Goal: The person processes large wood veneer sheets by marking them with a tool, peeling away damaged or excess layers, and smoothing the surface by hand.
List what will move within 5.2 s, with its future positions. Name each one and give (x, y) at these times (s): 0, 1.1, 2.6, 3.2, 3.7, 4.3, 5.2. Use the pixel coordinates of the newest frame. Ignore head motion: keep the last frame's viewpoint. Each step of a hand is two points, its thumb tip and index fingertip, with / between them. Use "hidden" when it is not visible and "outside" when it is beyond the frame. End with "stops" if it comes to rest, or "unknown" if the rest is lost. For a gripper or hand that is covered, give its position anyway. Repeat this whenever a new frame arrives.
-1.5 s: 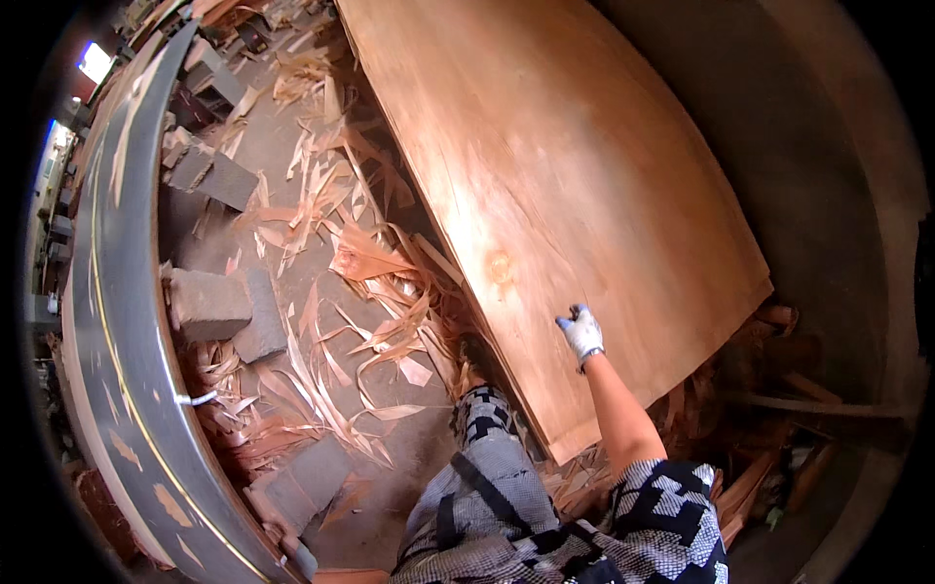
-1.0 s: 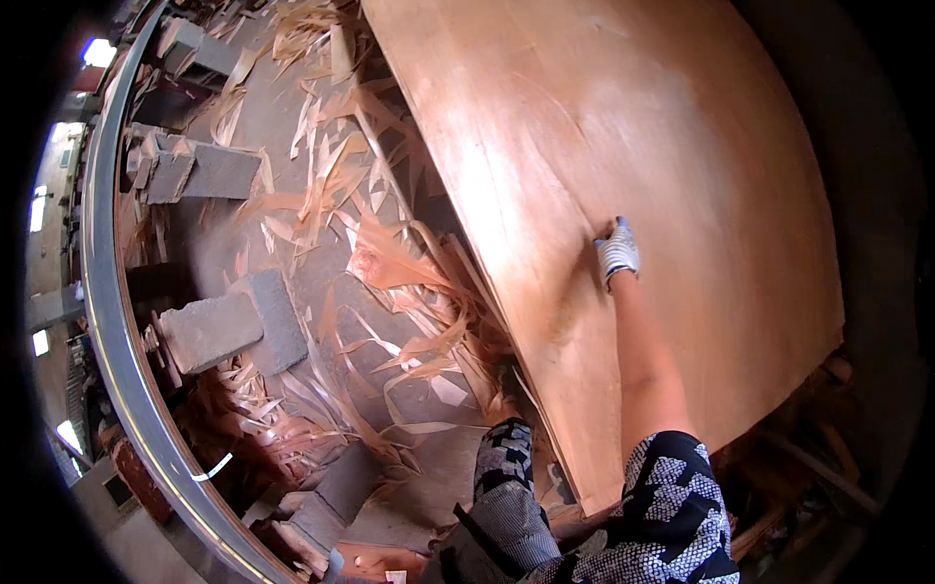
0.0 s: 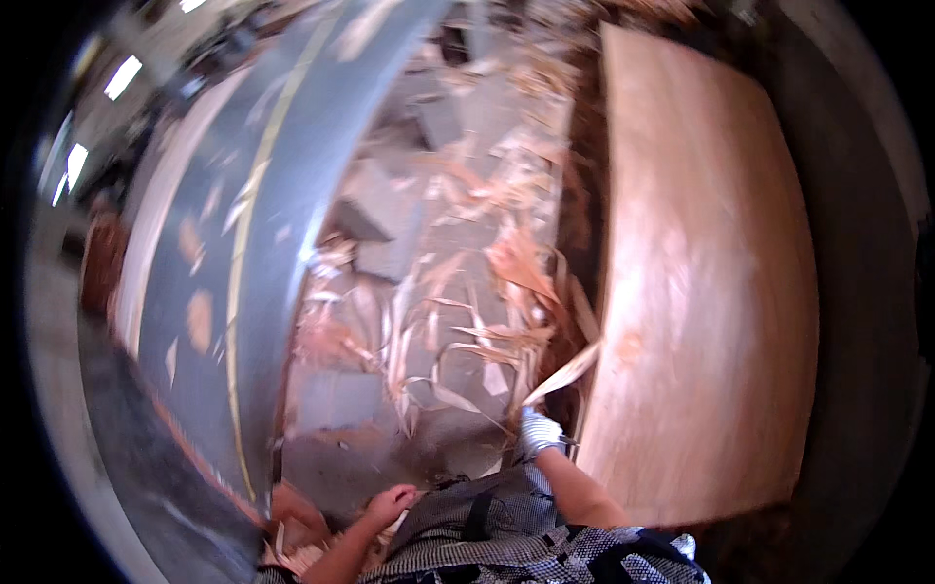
long bamboo pole: (243, 226) (256, 215) (147, 285) (120, 294) (120, 277) (126, 290) (127, 282)
large torn pale veneer sheet: hidden (164, 219) (164, 219) (164, 219) (164, 219) (141, 285) (127, 302)
small dark veneer knife: hidden hidden hidden (115, 358) (132, 367) (151, 375) hidden
left hand: (409, 498)/(410, 493) (259, 525)/(261, 516) (165, 469)/(169, 469) (115, 371)/(116, 365) (116, 360)/(119, 362) (120, 369)/(123, 366) (121, 353)/(124, 344)
right hand: (528, 421)/(528, 418) (272, 389)/(271, 385) (140, 355)/(141, 353) (112, 362)/(117, 361) (127, 346)/(131, 343) (153, 367)/(154, 368) (125, 354)/(127, 352)

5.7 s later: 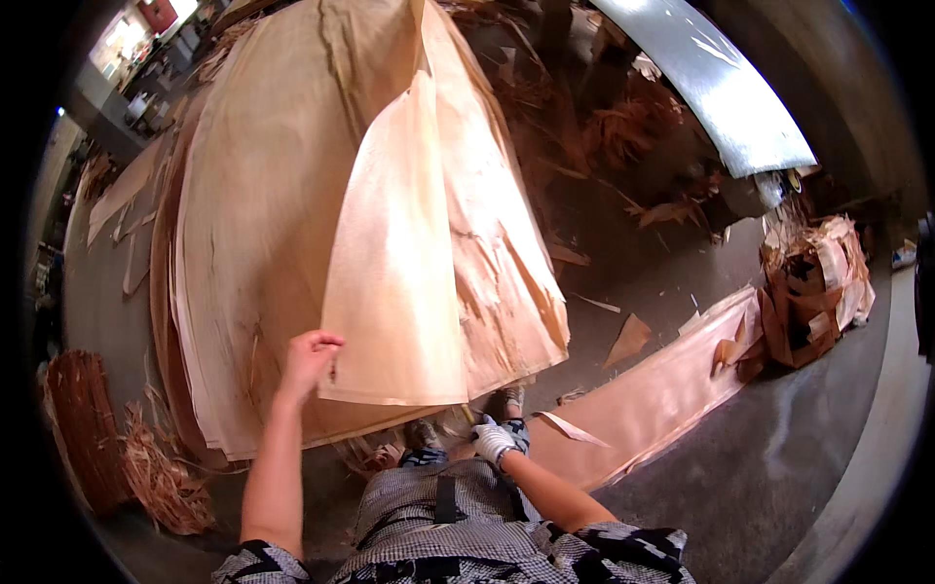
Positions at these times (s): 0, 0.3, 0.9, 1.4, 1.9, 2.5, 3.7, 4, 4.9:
long bamboo pole: (470, 415) (448, 408) (480, 506) (537, 338) hidden hidden hidden hidden (780, 168)
large torn pale veneer sheet: (416, 219) (369, 244) (282, 285) (274, 237) (355, 219) (593, 129) (766, 69) (747, 64) (723, 57)
left hand: (337, 349)/(343, 344) (270, 392)/(274, 388) (315, 426)/(332, 429) (287, 430)/(294, 426) (348, 475)/(351, 464) (479, 362)/(478, 357) (733, 136)/(720, 130) (722, 148)/(708, 140) (685, 138)/(680, 137)
right hand: (473, 439)/(473, 433) (447, 431)/(444, 419) (421, 440)/(434, 445) (538, 392)/(555, 395) (659, 420)/(658, 423) (772, 339)/(777, 346) (805, 166)/(807, 170) (797, 172)/(800, 179) (784, 167)/(785, 173)

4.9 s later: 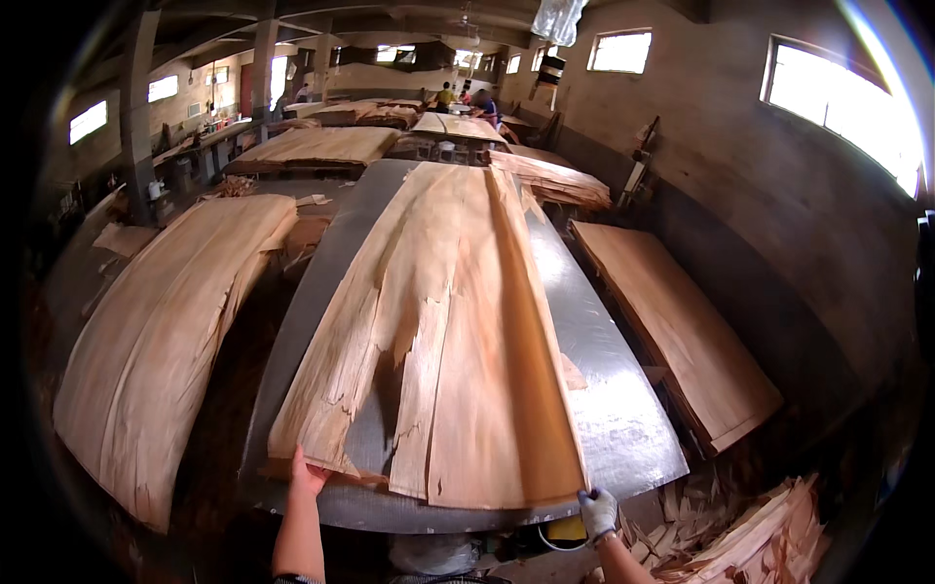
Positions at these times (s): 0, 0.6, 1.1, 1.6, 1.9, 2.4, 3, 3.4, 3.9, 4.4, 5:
long bamboo pole: (587, 486) (546, 514) hidden hidden hidden hidden (568, 488) (547, 534) (587, 503) (601, 488) (624, 488)
large torn pale veneer sheet: (446, 321) (409, 337) (410, 328) (425, 315) (404, 319) (415, 348) (398, 341) (403, 329) (423, 331) (429, 328) (420, 353)
left hand: (294, 441)/(313, 438) (257, 480)/(275, 472) (242, 448)/(257, 442) (247, 431)/(262, 420) (234, 446)/(250, 435) (266, 475)/(277, 470) (293, 477)/(274, 464) (332, 452)/(305, 427) (352, 494)/(333, 465) (401, 537)/(390, 504) (400, 530)/(388, 498)
right hand: (575, 492)/(581, 500) (547, 522)/(553, 526) (575, 498)/(584, 504) (567, 477)/(575, 485) (550, 490)/(555, 498) (571, 468)/(578, 475) (571, 498)/(579, 503) outside (584, 513)/(587, 511) (595, 491)/(595, 492) (621, 503)/(623, 506)

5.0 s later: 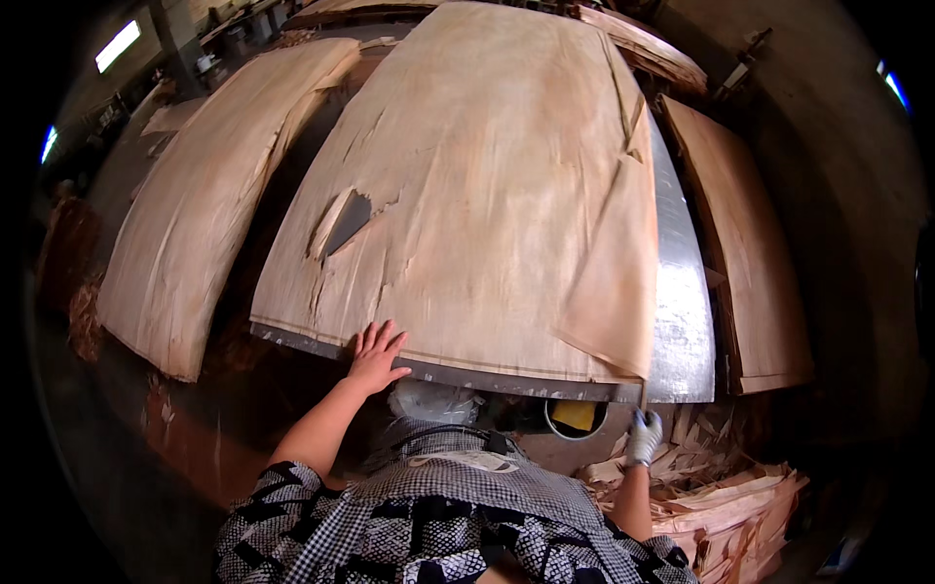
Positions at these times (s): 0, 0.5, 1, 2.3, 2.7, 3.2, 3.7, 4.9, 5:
long bamboo pole: (644, 394) (633, 233) (594, 176) stops
large torn pale veneer sheet: (475, 190) (481, 214) (473, 220) stops
small dark veneer knife: hidden hidden hidden (499, 494) (527, 490) (557, 451) hidden (446, 294) (449, 280)
white tape strip: hidden hidden hidden (502, 435) (558, 471) (553, 443) (614, 465) (470, 356) (465, 363)
left hand: (405, 374)/(401, 336) (396, 361)/(387, 325) (383, 351)/(377, 317) (482, 483)/(481, 481) (512, 477)/(505, 474) (541, 464)/(546, 450) (543, 450)/(563, 420) (400, 284)/(401, 259) (411, 287)/(414, 262)
right hand: (637, 410)/(638, 415) (604, 442)/(601, 449) (569, 364)/(578, 362) (500, 493)/(501, 481) (530, 500)/(528, 483) (560, 445)/(556, 448) (667, 502)/(669, 502) (445, 294)/(448, 297) (438, 288)/(446, 290)

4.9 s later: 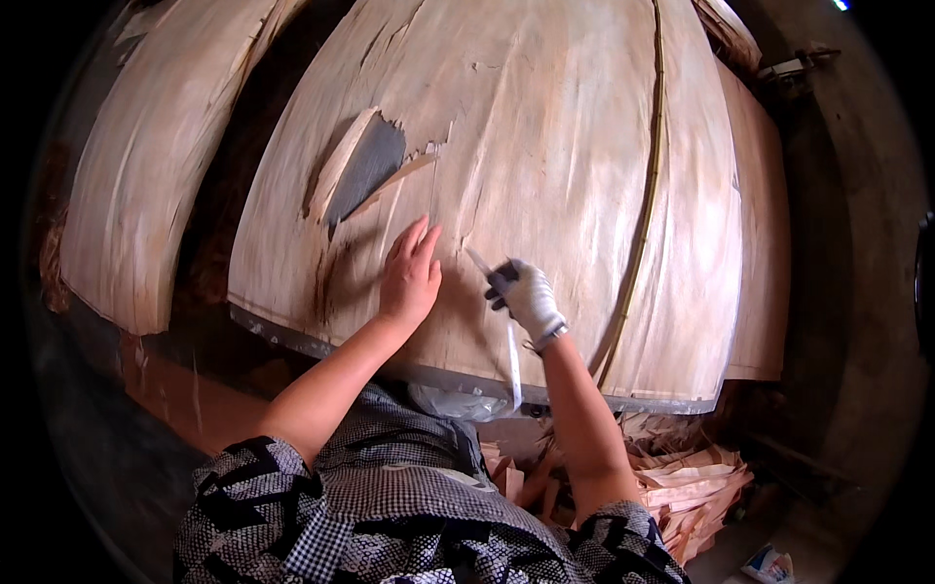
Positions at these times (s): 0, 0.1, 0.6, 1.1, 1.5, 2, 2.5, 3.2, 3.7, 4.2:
small dark veneer knife: (497, 277) (497, 253) (510, 242) (478, 164) (475, 334) (442, 294) hidden hidden hidden (565, 578)
white tape strip: (513, 350) (502, 351) (505, 334) (488, 285) (452, 348) (483, 428) (500, 468) (517, 449) (532, 431) (532, 431)
long reddish veneer piece: hidden hidden hidden hidden hidden hidden hidden (646, 566) (646, 566) outside
left hand: (440, 264)/(445, 232) (453, 268)/(462, 234) (480, 246)/(486, 217) (454, 178)/(453, 151) (427, 243)/(446, 220) (411, 313)/(425, 283) (420, 283)/(429, 266) (381, 259)/(399, 243) (438, 315)/(472, 301) (579, 499)/(593, 499)
right hand: (497, 279)/(497, 280) (482, 262)/(490, 263) (511, 238)/(516, 239) (480, 165)/(490, 167) (472, 324)/(460, 323) (445, 302)/(453, 295) (513, 500)/(516, 494) (535, 367)/(532, 369) (531, 517)/(529, 513) (562, 575)/(565, 575)

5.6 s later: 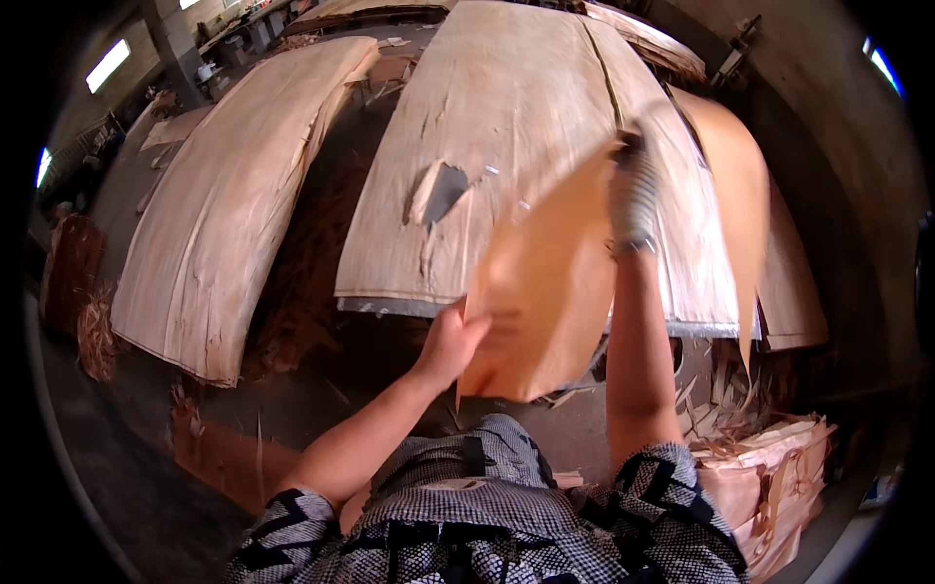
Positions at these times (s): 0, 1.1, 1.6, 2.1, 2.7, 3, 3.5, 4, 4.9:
small dark veneer knife: hidden (500, 325) (483, 320) (496, 309) (456, 284) (430, 303) (443, 255) (457, 163) (479, 198)
long reddish veneer piece: (562, 263) (426, 191) (428, 192) (438, 208) (440, 179) (445, 185) (451, 191) (463, 183) (453, 172)
left hand: (485, 323)/(499, 303) (398, 262)/(398, 252) (415, 281)/(423, 246) (440, 260)/(457, 232) (437, 269)/(459, 242) (471, 195)/(484, 174) (461, 144)/(476, 136) (465, 143)/(479, 135) (463, 154)/(475, 127)
right hand: (600, 181)/(599, 163) (481, 324)/(504, 320) (472, 318)/(482, 323) (483, 308)/(492, 314) (453, 286)/(458, 285) (423, 301)/(432, 305) (436, 255)/(449, 252) (454, 166)/(458, 175) (475, 204)/(478, 202)

